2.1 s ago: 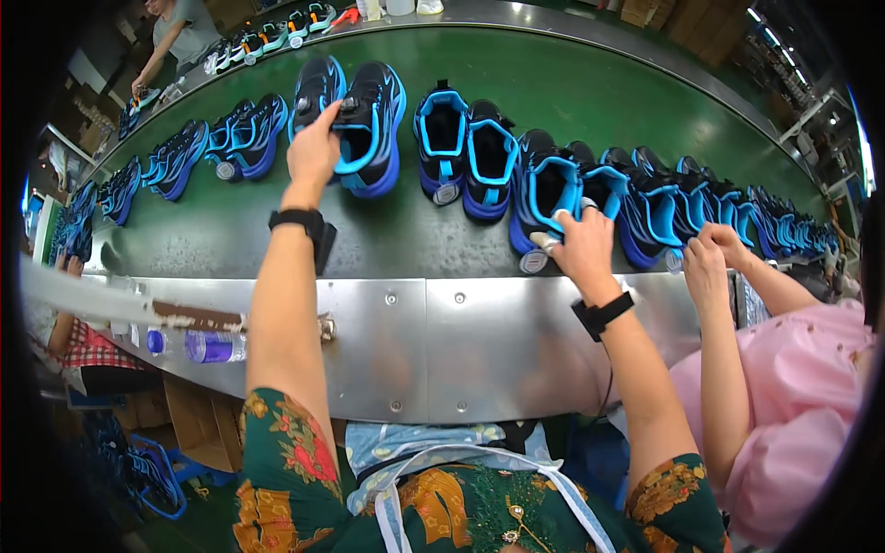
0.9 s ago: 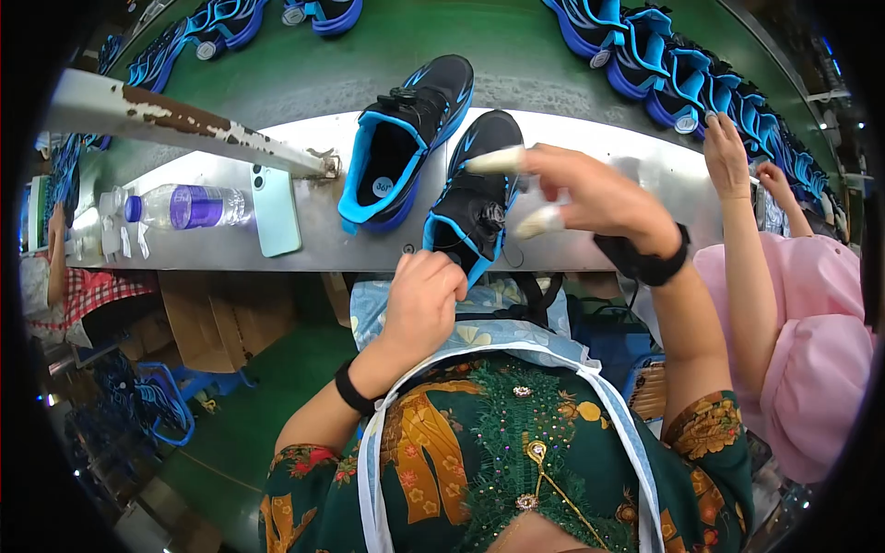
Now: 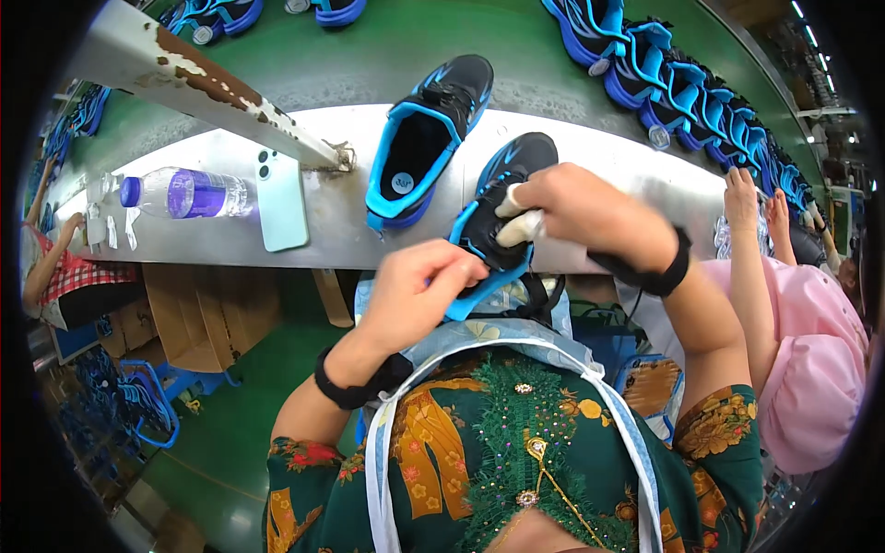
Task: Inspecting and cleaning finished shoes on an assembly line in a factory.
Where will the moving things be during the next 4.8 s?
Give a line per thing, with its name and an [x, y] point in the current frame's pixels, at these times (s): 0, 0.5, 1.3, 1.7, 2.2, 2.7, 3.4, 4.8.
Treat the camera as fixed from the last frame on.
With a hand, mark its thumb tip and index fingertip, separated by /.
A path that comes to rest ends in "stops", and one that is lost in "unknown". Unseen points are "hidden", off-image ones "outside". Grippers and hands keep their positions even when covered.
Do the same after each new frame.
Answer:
black and blue sneaker: [429, 141] [440, 165] [456, 192] [458, 196] [458, 194] [459, 198] [456, 195] [451, 197]
black and blue sneaker: [499, 221] [493, 240] [522, 231] [524, 232] [523, 230] [525, 235] stops
left hand: [464, 266]/[475, 271] [397, 171]/[397, 191] [405, 183]/[407, 166] [480, 225]/[481, 198] [475, 220]/[486, 181] [475, 220]/[485, 182] [467, 206]/[474, 168] [461, 222]/[476, 179]
right hand: [516, 238]/[505, 213] [469, 173]/[417, 156] [541, 283]/[514, 237] [528, 267]/[526, 227] [537, 269]/[531, 245] [536, 285]/[539, 244] [533, 263]/[528, 231] [478, 164]/[474, 126]

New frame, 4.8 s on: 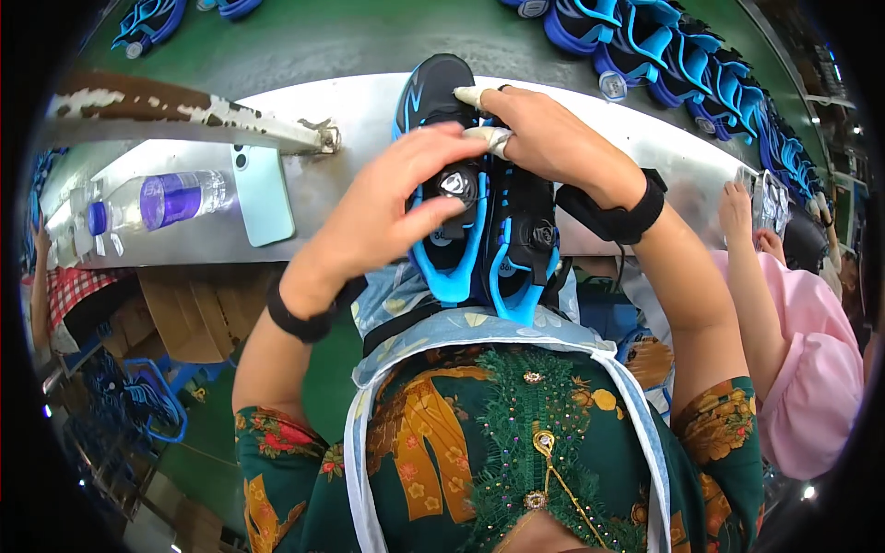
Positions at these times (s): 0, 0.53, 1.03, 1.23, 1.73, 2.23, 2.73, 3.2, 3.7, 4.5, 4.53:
black and blue sneaker: [523, 221] [523, 221] [523, 221] [523, 221] [523, 221] [518, 202] stops
left hand: [455, 205]/[470, 157] [459, 204]/[444, 163] [419, 245]/[441, 247] [426, 215]/[449, 225] [424, 213]/[451, 224] [483, 272]/[497, 274] [499, 219]/[528, 231] [496, 232]/[522, 232] [512, 250]/[532, 249] [497, 240]/[525, 243] [498, 240]/[525, 244]
right hand: [472, 136]/[466, 94] [469, 139]/[469, 95] [454, 214]/[439, 170] [445, 214]/[431, 189] [472, 207]/[445, 176] [555, 235]/[524, 198] [520, 245]/[518, 194] [543, 266]/[549, 198] [531, 236]/[528, 209] [517, 255]/[513, 226] [518, 256]/[513, 227]

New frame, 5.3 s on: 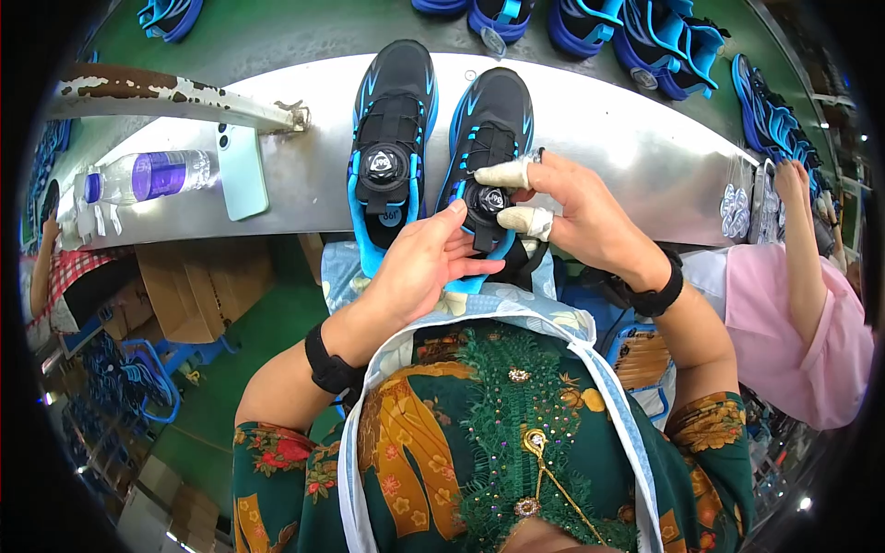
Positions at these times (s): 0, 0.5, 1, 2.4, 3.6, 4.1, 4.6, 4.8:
black and blue sneaker: [390, 152] [390, 152] [390, 152] outside hidden hidden outside outside
black and blue sneaker: [487, 174] [484, 177] [486, 177] outside outside stops
black and blue sneaker: hidden outside outside outside [471, 164] [476, 180] [467, 185] [466, 204]
black and blue sneaker: hidden [591, 9] [591, 9] outside outside stops
left hand: [460, 197]/[494, 215] [465, 193]/[493, 206] [426, 251]/[438, 226] outside [431, 242]/[439, 236] [455, 227]/[460, 239] [400, 204]/[411, 200] [358, 115]/[346, 117]
right hand: [508, 222]/[486, 177] [510, 230]/[489, 191] [550, 223]/[541, 168] [659, 23]/outside [544, 189]/[507, 125] [505, 199]/[450, 173] [506, 189]/[458, 146] [425, 113]/[364, 69]

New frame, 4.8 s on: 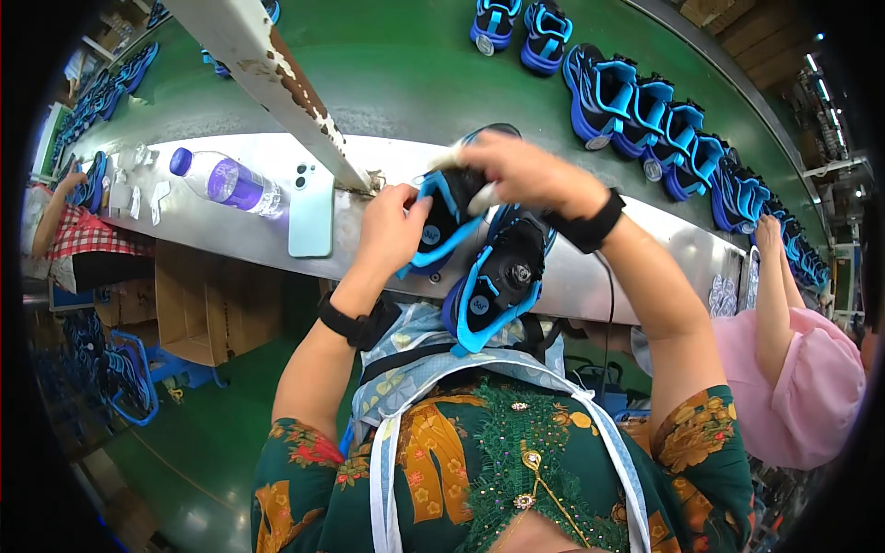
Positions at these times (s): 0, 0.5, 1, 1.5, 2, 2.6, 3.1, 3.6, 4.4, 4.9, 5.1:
black and blue sneaker: [451, 205] [459, 199] [460, 233] [462, 241] [462, 238] [461, 236] [464, 238] [459, 236] stops
black and blue sneaker: [501, 276] [501, 276] [517, 269] [517, 273] [519, 270] [516, 269] [519, 272] [515, 270] [507, 264] stops
left hand: [425, 197]/[412, 196] [454, 241]/[453, 242] [462, 307]/[463, 294] [472, 250]/[477, 225] [467, 254]/[482, 224] [465, 253]/[479, 222] [470, 254]/[481, 220] [474, 253]/[478, 223] [467, 255]/[481, 222] [460, 269]/[479, 219] [472, 264]/[488, 227]
right hand: [480, 204]/[443, 162] [480, 220]/[452, 198] [543, 306]/[523, 270] [533, 296]/[531, 269] [515, 302]/[526, 271] [513, 305]/[524, 272] [527, 284]/[540, 260] [509, 304]/[524, 279] [510, 235]/[507, 202] [483, 212]/[476, 188] [486, 211]/[481, 191]

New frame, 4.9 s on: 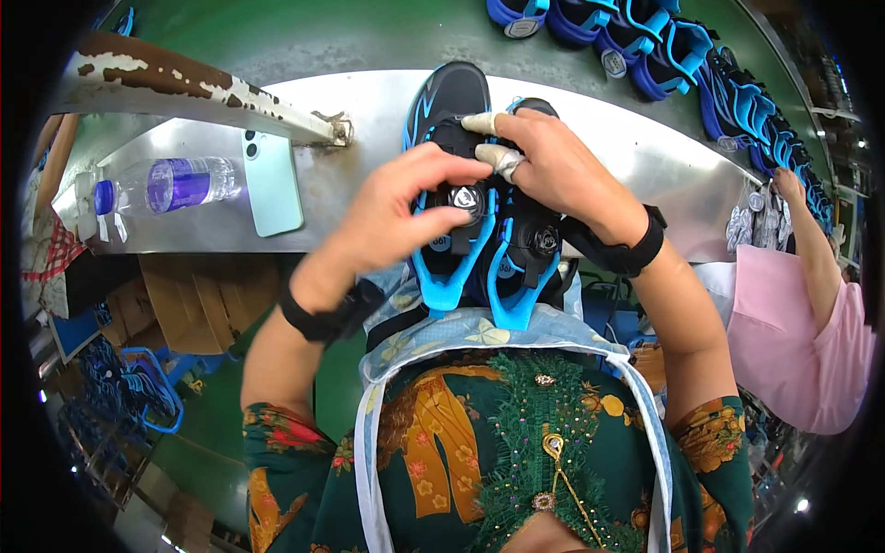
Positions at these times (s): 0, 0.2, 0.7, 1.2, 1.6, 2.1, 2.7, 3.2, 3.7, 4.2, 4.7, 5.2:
black and blue sneaker: [449, 187] [453, 186] [447, 193] [445, 193] [450, 187] [456, 183] [431, 161] [425, 147] [422, 150] [324, 202] outside outside
black and blue sneaker: [526, 221] [526, 221] [526, 221] [526, 221] [526, 221] [526, 221] [526, 221] [512, 212] [503, 199] [382, 255] outside outside
black and blue sneaker: [517, 14] [517, 14] [517, 14] [517, 14] [517, 14] [517, 14] [517, 14] [517, 14] [517, 14] outside [557, 23] [542, 51]
black and blue sneaker: [577, 19] [577, 19] [577, 19] [577, 19] [577, 19] [577, 19] [577, 19] [577, 19] [577, 19] outside [598, 30] [610, 74]
left hand: [464, 233]/[482, 165] [478, 225]/[495, 175] [451, 228]/[486, 191] [454, 215]/[486, 177] [403, 251]/[422, 259] [433, 221]/[453, 236] [420, 208]/[444, 213] [483, 275]/[478, 202] [487, 278]/[473, 186] [306, 300]/[330, 225] outside outside
right hand: [485, 152]/[472, 121] [490, 150]/[480, 123] [480, 147]/[474, 126] [481, 143]/[471, 121] [479, 195]/[472, 156] [478, 226]/[439, 198] [474, 216]/[463, 201] [522, 250]/[505, 209] [518, 248]/[509, 210] outside [599, 43]/[586, 25] [586, 115]/[573, 89]

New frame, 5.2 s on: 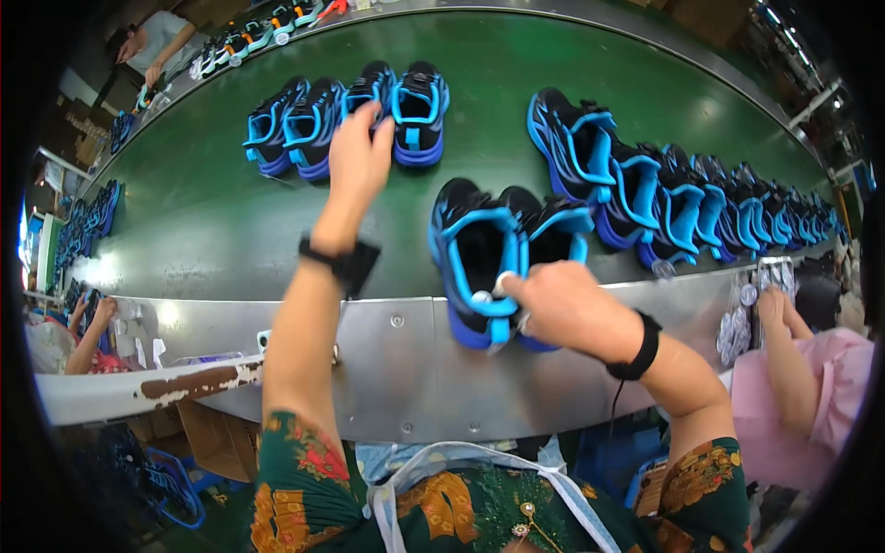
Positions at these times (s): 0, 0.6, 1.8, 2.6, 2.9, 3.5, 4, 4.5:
black and blue sneaker: [474, 263] [410, 368] [423, 374] [419, 388] [432, 371] [419, 390] [415, 377] [417, 380]
black and blue sneaker: [548, 260] [466, 408] [468, 447] [475, 429] [490, 417] [478, 436] [467, 422] [467, 430]
left hand: [394, 132]/[382, 113] [452, 462]/[450, 456] [399, 391]/[399, 376] [430, 404]/[432, 381] [427, 398]/[437, 371] [416, 408]/[432, 380] [416, 392]/[430, 363] [415, 393]/[426, 361]
right hand: [525, 315]/[509, 292] [485, 428]/[428, 412] [458, 404]/[401, 393] [468, 453]/[467, 434] [477, 449]/[474, 429] [468, 456]/[488, 439] [465, 446]/[467, 428] [465, 448]/[479, 429]

